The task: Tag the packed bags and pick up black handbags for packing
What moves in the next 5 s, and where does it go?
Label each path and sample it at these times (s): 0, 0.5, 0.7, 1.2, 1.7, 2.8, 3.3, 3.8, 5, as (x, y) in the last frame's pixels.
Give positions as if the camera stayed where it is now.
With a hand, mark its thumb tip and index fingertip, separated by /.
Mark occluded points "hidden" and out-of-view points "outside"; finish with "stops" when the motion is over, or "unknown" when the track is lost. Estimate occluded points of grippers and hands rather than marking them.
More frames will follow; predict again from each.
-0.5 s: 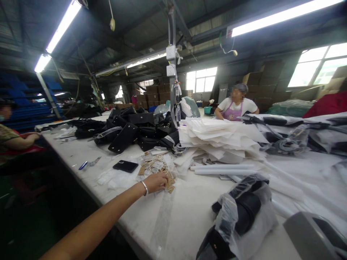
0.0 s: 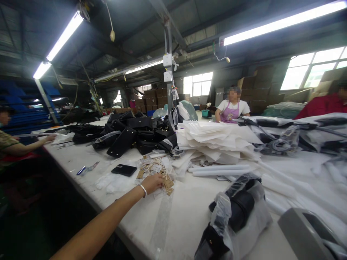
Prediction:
brown hang tag with string: hidden (168, 172) (196, 187) (209, 187) (211, 173) (251, 190) (273, 221) hidden (241, 249)
left hand: (162, 185)/(163, 187) (168, 159)/(172, 160) (176, 145)/(182, 147) (198, 140)/(206, 141) (202, 131)/(207, 127) (238, 167)/(248, 164) (245, 192)/(247, 189) (230, 224)/(232, 227) (199, 198)/(202, 202)

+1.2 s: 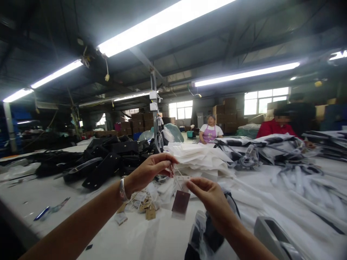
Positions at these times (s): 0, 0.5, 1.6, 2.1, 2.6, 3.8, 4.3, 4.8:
brown hang tag with string: (181, 201) (182, 190) (202, 196) (218, 218) hidden (209, 255) (209, 253) (206, 238)
left hand: (172, 163)/(178, 163) (174, 156)/(178, 153) (195, 181)/(201, 178) (202, 199)/(205, 198) (203, 237)/(207, 241) (177, 217)/(180, 220) (193, 238)/(197, 228) (196, 240)/(198, 226)
right hand: (188, 182)/(185, 183) (199, 185)/(195, 183) unknown

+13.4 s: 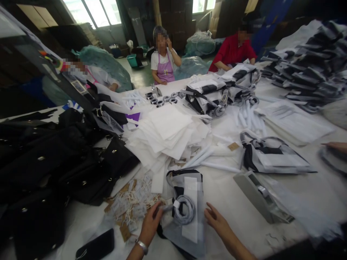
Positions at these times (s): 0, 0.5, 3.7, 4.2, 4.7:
black handbag with metal clasp: (118, 159) (118, 159) (118, 159) (117, 155) (93, 171)
left hand: (162, 208)/(163, 202) (178, 208)/(175, 201) (107, 170)/(107, 168) (112, 153)/(117, 155) (86, 173)/(95, 166)
right hand: (207, 208)/(206, 202) (193, 213)/(205, 198) unknown

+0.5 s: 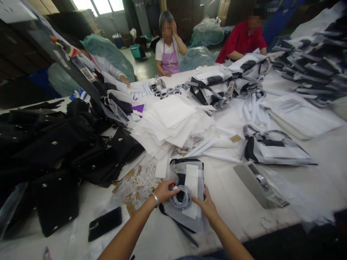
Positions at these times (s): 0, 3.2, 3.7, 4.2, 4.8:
black handbag with metal clasp: (126, 147) (126, 147) (123, 143) (104, 153) (109, 177)
left hand: (180, 191)/(177, 186) (114, 156)/(114, 155) (118, 141)/(123, 143) (97, 154)/(104, 149) (106, 190)/(103, 192)

